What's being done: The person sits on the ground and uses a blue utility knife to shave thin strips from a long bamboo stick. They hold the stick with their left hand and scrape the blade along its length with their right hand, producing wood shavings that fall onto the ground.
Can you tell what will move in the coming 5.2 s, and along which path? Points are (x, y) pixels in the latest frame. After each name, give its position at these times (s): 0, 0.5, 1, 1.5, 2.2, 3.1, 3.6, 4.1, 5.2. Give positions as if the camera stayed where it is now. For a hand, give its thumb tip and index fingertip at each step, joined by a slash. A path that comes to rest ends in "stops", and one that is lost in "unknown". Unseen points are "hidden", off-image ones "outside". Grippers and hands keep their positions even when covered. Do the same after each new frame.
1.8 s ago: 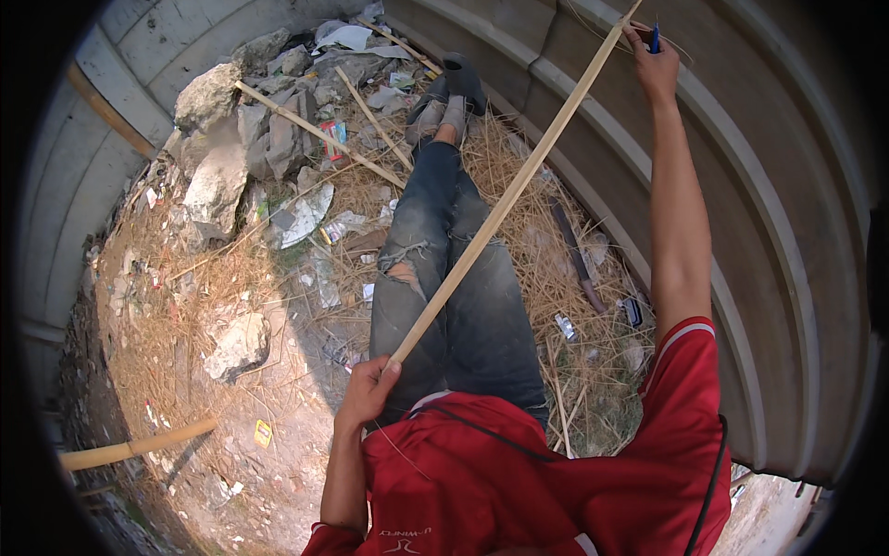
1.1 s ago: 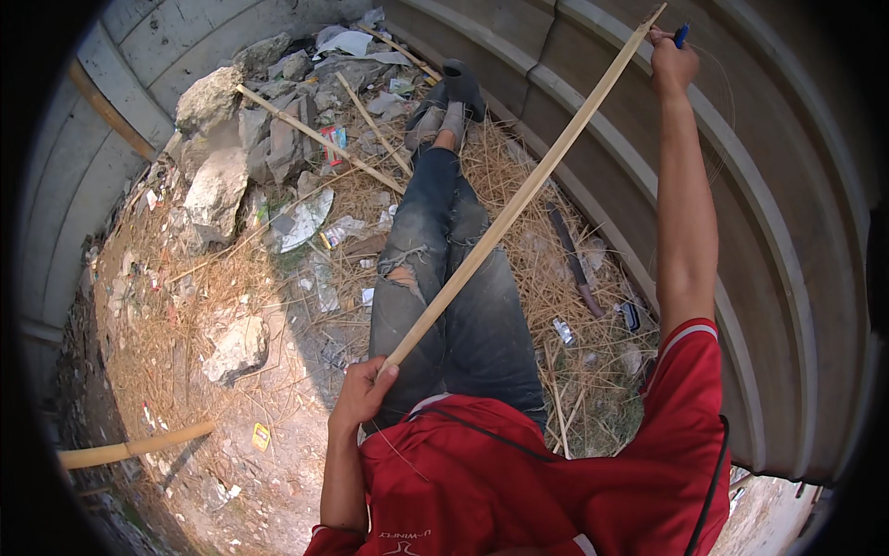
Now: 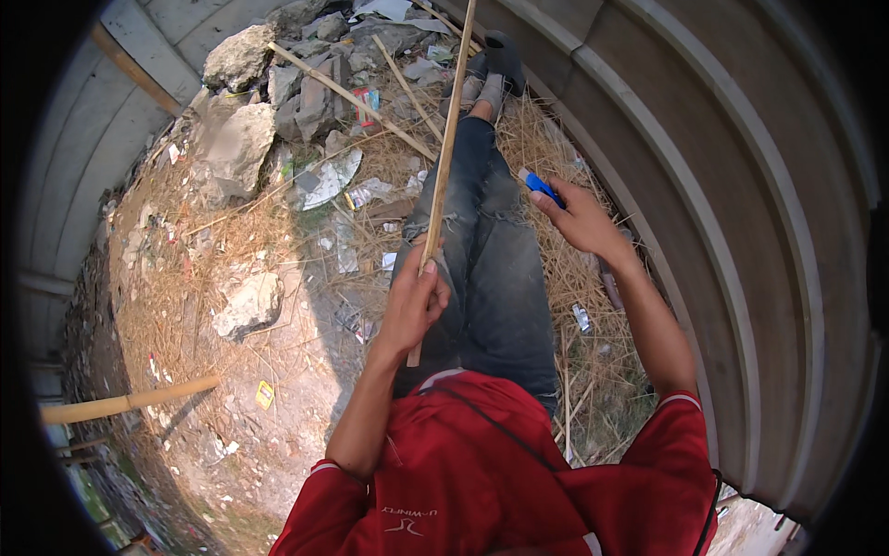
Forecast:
long flat bamboo stick: (444, 164) (462, 146) (485, 165) (501, 160) (519, 170) (494, 171) (462, 163) (505, 177) (510, 165)
blue utility knife: (543, 190) (461, 253) (499, 182) (534, 136) (568, 141) (498, 213) (469, 224) (582, 86) (605, 81)
left hand: (427, 260)/(444, 242) (440, 267)/(439, 240) (445, 305)/(444, 275) (436, 314)/(435, 283) (440, 316)/(439, 285) (445, 312)/(442, 282) (430, 308)/(428, 273) (404, 346)/(408, 312) (403, 325)/(392, 314)
right hand: (533, 197)/(547, 208) (449, 261)/(478, 262) (475, 197)/(498, 212) (504, 150)/(529, 168) (552, 139)/(576, 167) (488, 214)/(508, 226) (460, 229)/(487, 231) (567, 85)/(584, 108) (596, 46)/(582, 50)

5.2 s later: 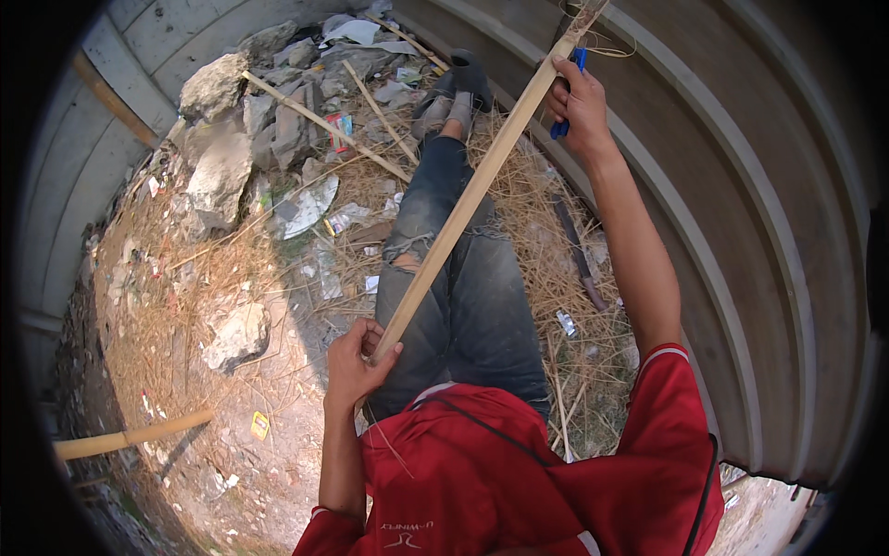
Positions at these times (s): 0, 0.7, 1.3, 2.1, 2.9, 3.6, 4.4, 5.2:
long flat bamboo stick: (483, 181) (469, 170) (471, 177) (494, 188) (506, 200) (473, 202) (455, 173) (465, 196)
blue utility knife: (569, 92) (554, 101) (553, 78) (578, 70) (594, 90) (515, 160) (468, 236) (498, 271)
left hand: (392, 345)/(380, 335) (407, 322)/(405, 322) (406, 325)/(403, 327) (402, 338)/(412, 348) (391, 346)/(404, 359) (461, 276)/(452, 241) (437, 215)/(438, 187) (455, 245)/(452, 209)
right hand: (559, 59)/(546, 63) (525, 116)/(537, 110) (531, 84)/(536, 65) (550, 79)/(552, 82) (563, 99)/(573, 95) (473, 182)/(480, 180) (470, 248)/(474, 241) (467, 246)/(470, 265)

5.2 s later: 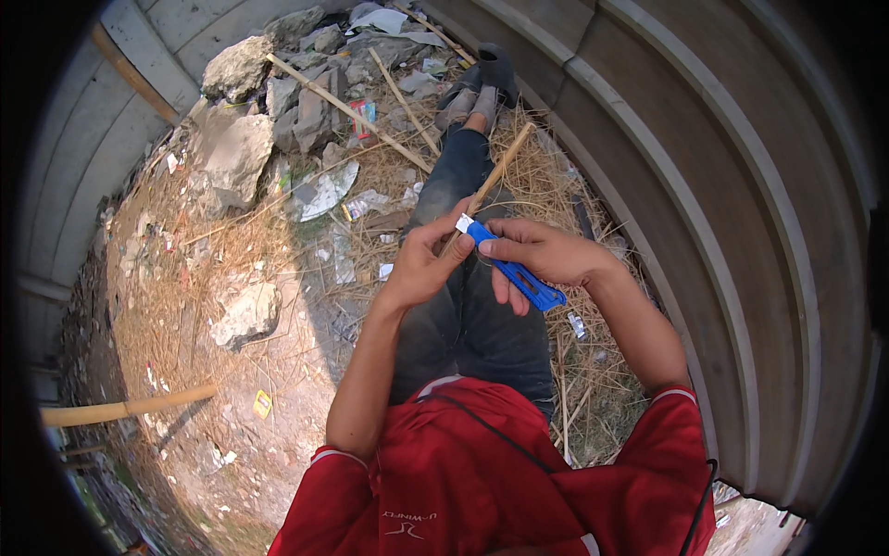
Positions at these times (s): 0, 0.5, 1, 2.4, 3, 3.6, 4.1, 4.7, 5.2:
long flat bamboo stick: (485, 189) (482, 191) (474, 195) (458, 195) (461, 205) (434, 197) (448, 202) (449, 207) (457, 183)
blue utility knife: (513, 267) (504, 263) (473, 242) (463, 233) (481, 255) (507, 168) (531, 179) (535, 198) (698, 149)
left hand: (472, 237)/(471, 202) (473, 239)/(473, 212) (463, 238)/(466, 240) (448, 231)/(445, 258) (455, 247)/(460, 247) (443, 234)/(439, 232) (425, 240)/(436, 229) (450, 256)/(438, 230) (446, 221)/(442, 206)
right hand: (483, 239)/(485, 259) (482, 244)/(472, 257) (464, 252)/(459, 243) (455, 237)/(447, 242) (461, 240)/(459, 255) (529, 147)/(517, 166) (505, 185)/(518, 189) (504, 184)/(500, 194) (703, 97)/(697, 96)

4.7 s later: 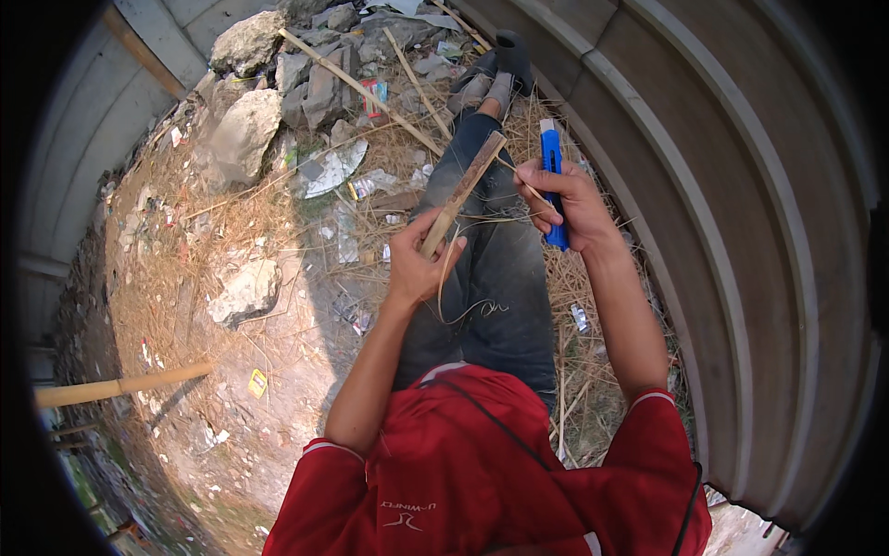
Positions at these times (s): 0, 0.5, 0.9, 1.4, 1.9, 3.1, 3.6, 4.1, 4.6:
long flat bamboo stick: (463, 190) (473, 165) (483, 157) (463, 164) (470, 165) (456, 169) (466, 173) (461, 168) (464, 164)
blue utility knife: (553, 186) (718, 152) (667, 96) (523, 195) (482, 206) (493, 224) (498, 235) (484, 230) (513, 214)
left hand: (461, 240)/(449, 213) (460, 204)/(456, 189) (470, 190)/(458, 179) (451, 195)/(452, 198) (457, 196)/(460, 173) (458, 202)/(462, 209) (466, 219)/(473, 191) (461, 198)/(465, 209) (470, 196)/(471, 178)
right hand: (524, 169)/(518, 180) (726, 101)/(721, 101) (642, 91)/(648, 106) (507, 185)/(506, 199) (478, 215)/(489, 219) (469, 206)/(475, 228) (470, 217)/(477, 239) (464, 202)/(467, 227) (476, 198)/(493, 221)

